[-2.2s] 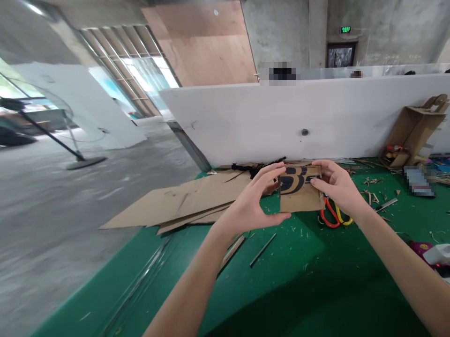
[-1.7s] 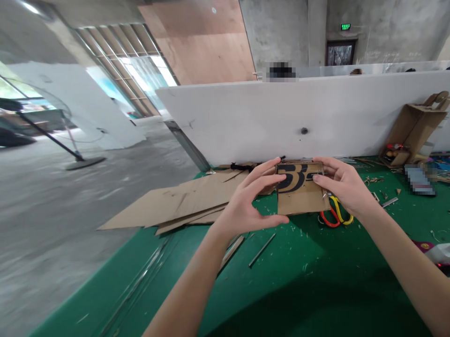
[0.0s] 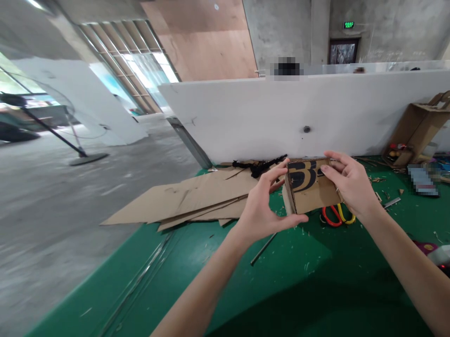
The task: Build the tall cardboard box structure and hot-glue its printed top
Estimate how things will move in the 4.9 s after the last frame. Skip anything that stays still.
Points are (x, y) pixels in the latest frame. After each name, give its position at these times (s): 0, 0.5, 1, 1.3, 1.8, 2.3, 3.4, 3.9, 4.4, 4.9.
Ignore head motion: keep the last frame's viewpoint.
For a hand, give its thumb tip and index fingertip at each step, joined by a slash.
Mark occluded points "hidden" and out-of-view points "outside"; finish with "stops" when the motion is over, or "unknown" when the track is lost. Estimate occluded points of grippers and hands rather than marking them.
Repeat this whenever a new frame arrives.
tall cardboard box structure: (290, 197) (291, 201) (305, 210) (295, 186) (292, 196) (291, 193) (289, 193) stops
printed cardboard panel: (313, 185) (312, 189) (305, 182) (304, 182) (310, 189) (309, 188) (307, 189) (307, 188) (305, 187) (301, 184)
blue hot glue gun: hidden hidden (354, 199) (354, 199) (355, 196) (375, 164) (320, 175) stops
left hand: (305, 222)/(289, 169) (308, 216)/(304, 185) (291, 214)/(288, 176) (299, 210)/(293, 180) (305, 217)/(300, 193) (303, 216)/(302, 190) (303, 215)/(302, 186) (302, 215)/(303, 187) (301, 212)/(300, 185) (299, 211)/(296, 185)
right hand: (318, 164)/(321, 155) (318, 164)/(321, 158) (329, 156)/(322, 157) (350, 178)/(348, 176) (362, 201)/(363, 196) (358, 170)/(355, 171) (320, 188)/(320, 192) (319, 189)/(319, 191) (321, 188)/(322, 190) (324, 185)/(328, 189)

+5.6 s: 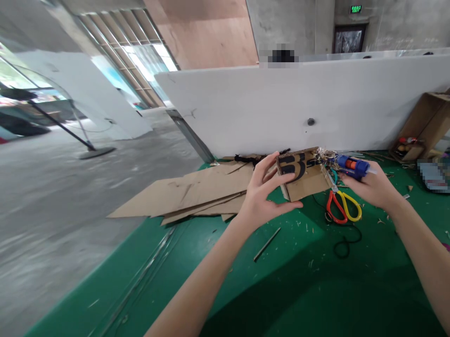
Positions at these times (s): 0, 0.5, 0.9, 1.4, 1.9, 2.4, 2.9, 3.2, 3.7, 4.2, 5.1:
printed cardboard panel: (302, 174) (302, 172) (302, 172) (303, 172) (306, 174) (307, 178) (308, 182) (307, 182) (303, 176) (304, 175) (301, 172)
blue hot glue gun: (349, 166) (355, 163) (357, 163) (353, 165) (344, 169) (339, 171) (334, 179) (334, 180) (341, 173) (342, 173) (350, 168)
right hand: (342, 177)/(348, 181) (347, 173)/(352, 177) (349, 173)/(354, 177) (345, 176)/(350, 178) (338, 179)/(349, 184) (333, 181)/(339, 184) (334, 189)/(336, 187) (332, 189)/(337, 188) (337, 182)/(346, 184) (339, 184)/(337, 177) (346, 178)/(351, 177)

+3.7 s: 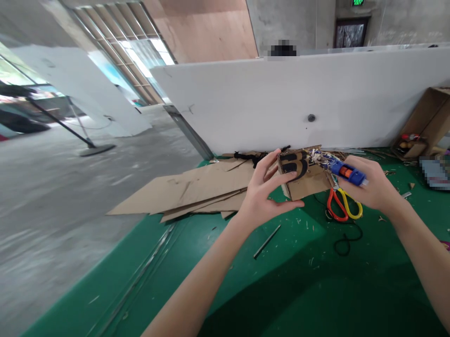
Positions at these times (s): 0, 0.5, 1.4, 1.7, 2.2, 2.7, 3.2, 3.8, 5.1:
tall cardboard box structure: (290, 182) (290, 180) (289, 175) (289, 175) (292, 173) stops
printed cardboard panel: (304, 173) (304, 172) (301, 169) (302, 170) (306, 182) (306, 184) (307, 185) (306, 188) (306, 194)
blue hot glue gun: (342, 170) (344, 170) (352, 165) (356, 164) (337, 167) (334, 165) (334, 164) (334, 165) (331, 169)
left hand: (301, 204)/(298, 176) (301, 203)/(298, 175) (297, 200)/(293, 171) (296, 203)/(279, 158) (292, 216)/(273, 152) (295, 212)/(278, 150) (295, 208)/(285, 151) (293, 207)/(283, 151) (290, 205)/(281, 150)
right hand: (339, 179)/(348, 182) (340, 181)/(339, 175) (347, 175)/(353, 174) (340, 173)/(341, 172) (321, 186)/(325, 190) (318, 181)/(335, 195) (317, 179)/(336, 198) (317, 181)/(337, 200) (315, 186)/(336, 203)

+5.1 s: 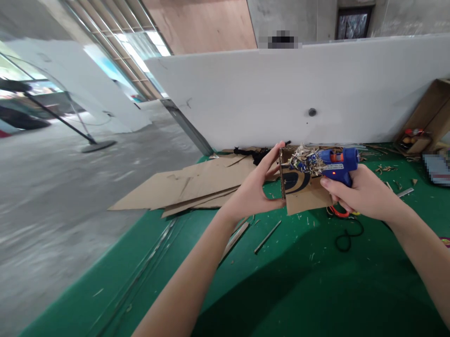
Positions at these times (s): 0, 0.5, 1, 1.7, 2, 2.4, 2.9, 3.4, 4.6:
printed cardboard panel: (307, 189) (306, 192) (306, 196) stops
blue hot glue gun: (333, 164) (331, 168) (330, 171) (331, 170) (330, 172) (327, 177) (327, 178) stops
right hand: (317, 181)/(338, 199) (316, 184)/(338, 200) (316, 189)/(337, 201) (318, 189)/(339, 202) (317, 191)/(337, 202) (316, 194)/(334, 203) (317, 197)/(332, 204) (318, 202)/(331, 206) (319, 202)/(326, 202)

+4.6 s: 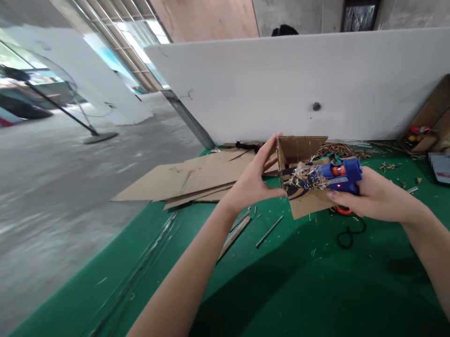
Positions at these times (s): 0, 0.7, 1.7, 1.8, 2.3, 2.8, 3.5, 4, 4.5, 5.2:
tall cardboard box structure: (298, 157) (300, 159) (293, 153) (293, 153) (298, 155) (297, 157) (291, 173) (291, 174) (291, 174) (295, 176)
printed cardboard panel: (309, 193) (312, 194) (308, 179) (308, 179) (313, 188) (318, 182) (314, 172) (315, 171) (317, 170) (321, 168)
blue hot glue gun: (337, 175) (338, 170) (355, 185) (346, 192) (351, 197) stops
left hand: (292, 194)/(278, 133) (294, 196)/(280, 134) (286, 190)/(267, 132) (287, 191)/(267, 131) (293, 199)/(268, 131) (294, 203)/(272, 133) (299, 208)/(277, 134) (299, 208)/(278, 134) (302, 208)/(281, 135) (306, 209)/(295, 152)
right hand: (325, 198)/(331, 198) (323, 187)/(339, 196) (365, 191)/(362, 187) (354, 199)/(352, 191) (326, 173)/(328, 184) (328, 166)/(338, 177) (331, 157)/(333, 168) (330, 155)/(333, 167) (328, 154)/(334, 166) (330, 152)/(337, 165)

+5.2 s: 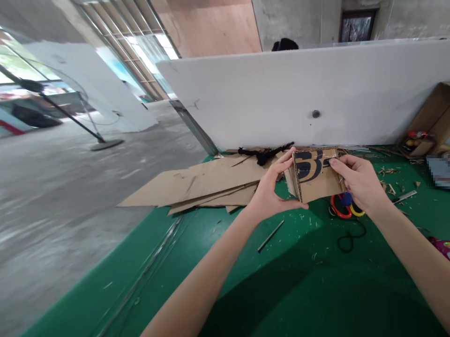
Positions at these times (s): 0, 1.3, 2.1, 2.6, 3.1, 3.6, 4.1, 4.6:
tall cardboard box structure: (295, 182) (297, 190) (297, 195) (297, 194) (300, 228) (299, 198) (295, 187) (298, 203)
printed cardboard panel: (320, 174) (306, 157) (308, 159) (302, 151) (305, 154) (281, 138) (279, 138) (292, 149)
left hand: (307, 213)/(295, 159) (298, 198)/(281, 156) (295, 201)/(282, 156) (275, 181)/(268, 152) (275, 158)/(278, 158) (256, 153)/(263, 143) (262, 157)/(256, 131) (276, 164)/(265, 135)
right hand: (328, 159)/(335, 170) (324, 166)/(319, 156) (321, 177)/(310, 162) (323, 176)/(323, 132) (330, 166)/(323, 155) (320, 175)/(322, 151) (321, 199)/(311, 197) (316, 184)/(319, 190)

